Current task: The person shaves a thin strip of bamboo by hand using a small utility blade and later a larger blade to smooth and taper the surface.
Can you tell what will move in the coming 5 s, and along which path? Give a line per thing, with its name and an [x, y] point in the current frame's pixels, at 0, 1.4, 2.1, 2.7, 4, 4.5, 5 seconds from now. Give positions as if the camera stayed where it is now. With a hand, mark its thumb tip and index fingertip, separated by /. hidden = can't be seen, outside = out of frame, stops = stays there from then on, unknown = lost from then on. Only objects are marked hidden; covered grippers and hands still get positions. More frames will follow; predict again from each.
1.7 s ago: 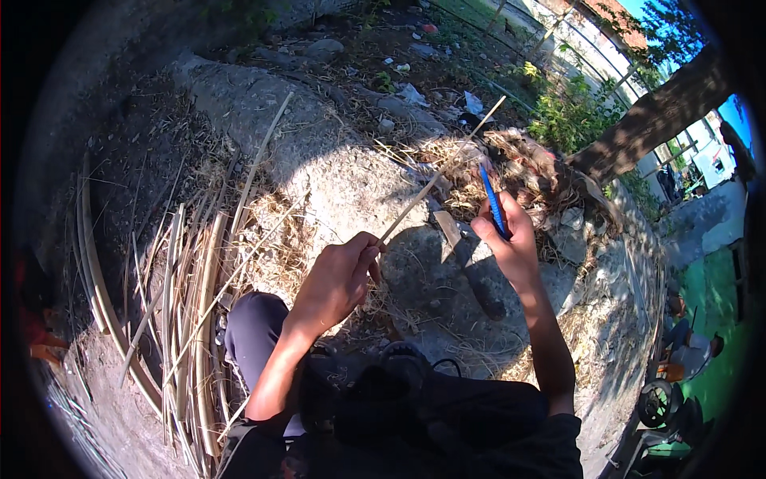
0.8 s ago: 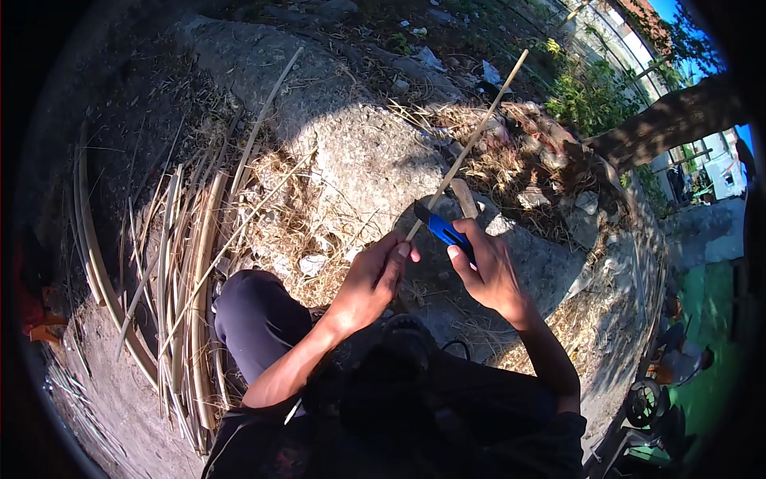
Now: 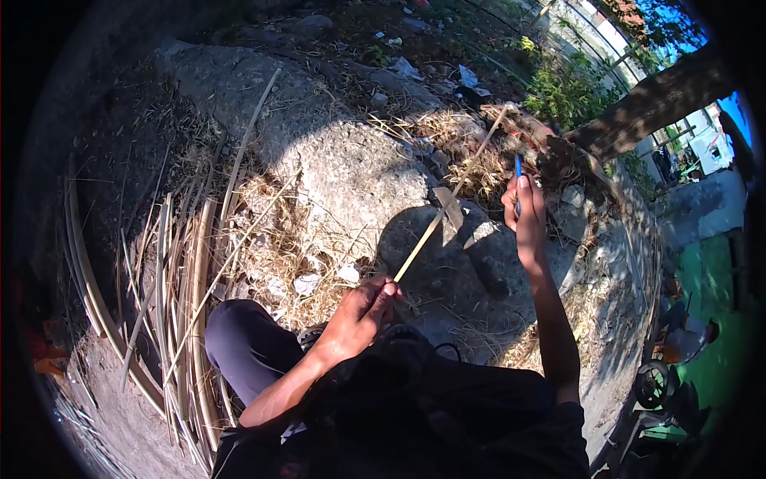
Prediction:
thin bamboo strip: [415, 251] [417, 243] [432, 244] [427, 263] [418, 231] [436, 248] [445, 260]
blue utility knife: [518, 175] [459, 210] [503, 175] [518, 176] [431, 258] [550, 149] [535, 173]
left hand: [391, 287]/[396, 302] [391, 279]/[404, 306] [398, 285]/[407, 313] [404, 292]/[418, 298] [388, 272]/[396, 294] [396, 290]/[397, 310] [410, 299]/[414, 304]
right hand: [517, 178]/[506, 189] [463, 225]/[472, 206] [481, 183]/[491, 176] [483, 192]/[498, 190] [434, 259]/[444, 243] [547, 158]/[541, 160] [514, 171]/[505, 164]

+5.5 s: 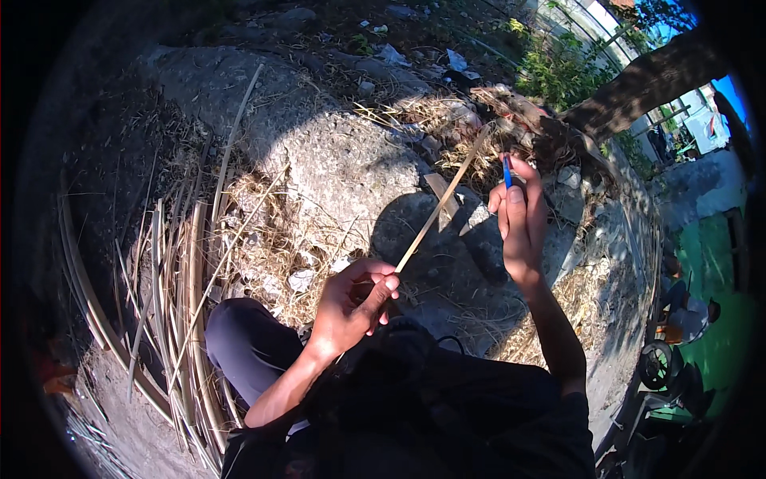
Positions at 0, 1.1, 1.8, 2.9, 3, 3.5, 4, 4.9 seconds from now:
thin bamboo strip: [414, 245] [411, 257] [414, 228] [395, 236] [409, 221] [412, 247] [423, 244] [424, 249]
blue utility knife: [507, 176] [465, 203] [425, 249] [441, 228] [426, 243] [475, 188] [506, 160] [512, 166]
left hand: [395, 281]/[393, 273] [402, 292]/[403, 270] [385, 279]/[400, 295] [374, 274]/[390, 290] [378, 275]/[395, 295] [389, 287]/[389, 306] [392, 291]/[389, 311] [394, 289]/[406, 301]
right hand: [502, 188]/[498, 168] [432, 227]/[431, 219] [423, 262]/[430, 241] [440, 237]/[447, 217] [427, 254]/[433, 232] [470, 194]/[475, 183] [504, 166]/[505, 159] [495, 163]/[485, 158]

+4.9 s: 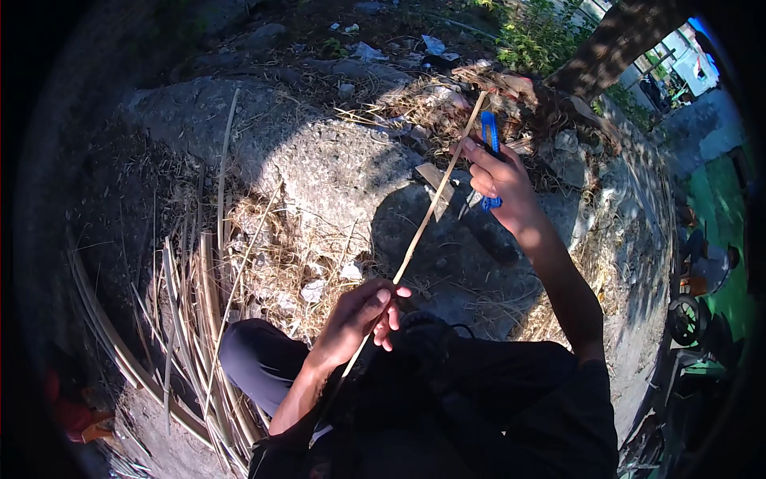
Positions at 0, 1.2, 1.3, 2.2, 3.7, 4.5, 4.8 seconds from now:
thin bamboo strip: [413, 245] [392, 232] [391, 231] [403, 234] [391, 236] [388, 234] [381, 243]
blue utility knife: [491, 144] [407, 249] [406, 249] [516, 111] [403, 258] [498, 127] [447, 171]
left hand: [389, 291]/[405, 300] [377, 283]/[378, 281] [377, 284]/[378, 281] [379, 294]/[381, 294] [374, 286]/[383, 306] [369, 288]/[378, 304] [365, 285]/[381, 300]
right hand: [471, 144]/[461, 140] [418, 263]/[416, 247] [418, 264]/[415, 246] [517, 118]/[514, 119] [406, 271]/[405, 244] [499, 136]/[491, 135] [450, 180]/[436, 180]

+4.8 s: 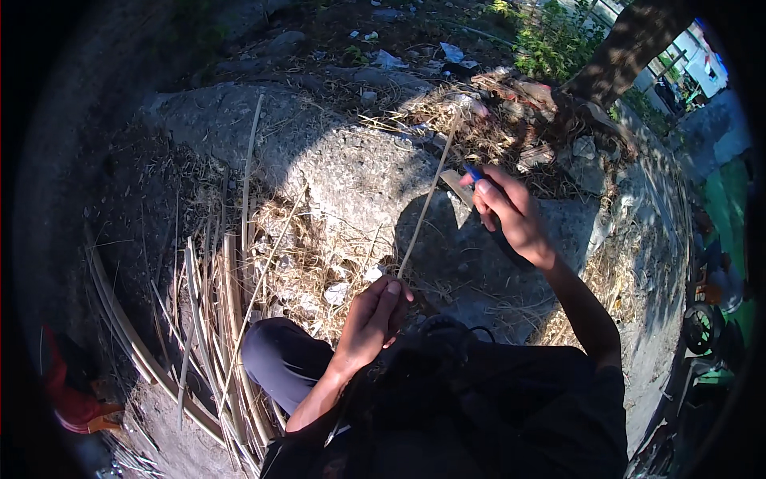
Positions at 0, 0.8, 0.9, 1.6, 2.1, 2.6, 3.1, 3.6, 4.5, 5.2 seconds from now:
thin bamboo strip: [412, 244] [414, 240] [409, 256] [408, 251] [409, 249] [406, 254] [408, 246] [410, 241] [415, 233] [433, 249]
blue utility knife: [475, 176] [433, 257] [438, 248] [424, 272] [423, 271] [432, 236] [420, 265] [426, 254] [425, 248] [519, 140]
left hand: [395, 284]/[410, 299] [403, 286]/[411, 280] [402, 285]/[414, 279] [395, 282]/[408, 282] [400, 286]/[411, 282] [401, 286]/[410, 291] [402, 285]/[413, 291] [400, 288]/[409, 295] [396, 292]/[403, 297] [403, 299]/[410, 308]
right hand: [478, 185]/[464, 185] [441, 269]/[437, 248] [445, 263]/[441, 242] [431, 282]/[427, 263] [432, 283]/[425, 262] [447, 247]/[442, 225] [432, 278]/[423, 256] [437, 262]/[433, 244] [439, 256]/[433, 238] [514, 146]/[517, 142]

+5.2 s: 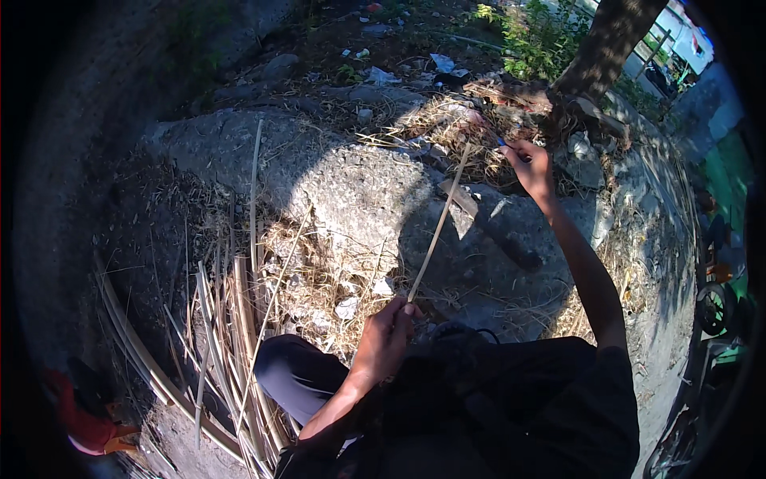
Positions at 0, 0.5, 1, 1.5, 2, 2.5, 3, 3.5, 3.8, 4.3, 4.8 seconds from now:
thin bamboo strip: [427, 257] [429, 259] [434, 256] [432, 257] [414, 263] [410, 269] [410, 263] [405, 269] [407, 266] [403, 260] [409, 270]
blue utility knife: [503, 144] [492, 145] [508, 137] [528, 125] [498, 152] [479, 169] [425, 279] [436, 235] [477, 178] [419, 276] [454, 201]
left hand: [403, 307]/[412, 316] [411, 300]/[424, 311] [415, 308]/[422, 318] [413, 308]/[420, 317] [400, 296]/[415, 304] [400, 298]/[416, 306] [394, 292]/[411, 313] [395, 290]/[410, 312] [398, 292]/[413, 309] [395, 292]/[415, 300] [401, 300]/[412, 309]
right hand: [498, 150]/[501, 146] [480, 148]/[467, 146] [482, 138]/[482, 135] [497, 127]/[498, 127] [475, 161]/[469, 146] [464, 186]/[457, 170] [428, 291]/[424, 269] [445, 237]/[444, 219] [480, 189]/[475, 176] [431, 288]/[420, 268] [457, 223]/[457, 206]

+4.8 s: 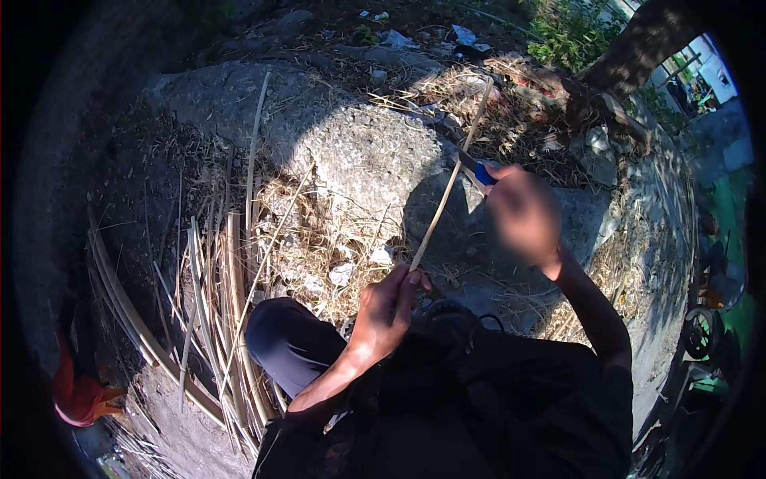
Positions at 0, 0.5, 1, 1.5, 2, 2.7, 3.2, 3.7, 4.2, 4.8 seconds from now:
thin bamboo strip: [424, 243] [418, 229] [419, 235] [438, 232] [439, 228] [421, 236] [420, 229] [415, 232] [422, 226] [422, 233]
blue utility knife: [483, 175] [433, 249] [450, 218] [513, 139] [503, 137] [445, 233] [431, 247] [460, 208] [432, 248] [467, 187]
left hand: [412, 275]/[422, 286] [411, 268]/[417, 282] [410, 272]/[411, 284] [415, 279]/[419, 294] [412, 283]/[412, 292] [410, 264]/[428, 275] [403, 260]/[415, 283] [401, 263]/[410, 285] [408, 265]/[423, 285] [409, 270]/[417, 291]
right hand: [484, 199]/[486, 180] [444, 262]/[436, 242] [463, 225]/[463, 209] [506, 158]/[507, 141] [513, 141]/[514, 129] [448, 249]/[451, 224] [437, 262]/[436, 240] [470, 221]/[473, 203] [441, 262]/[436, 239] [467, 214]/[467, 194]

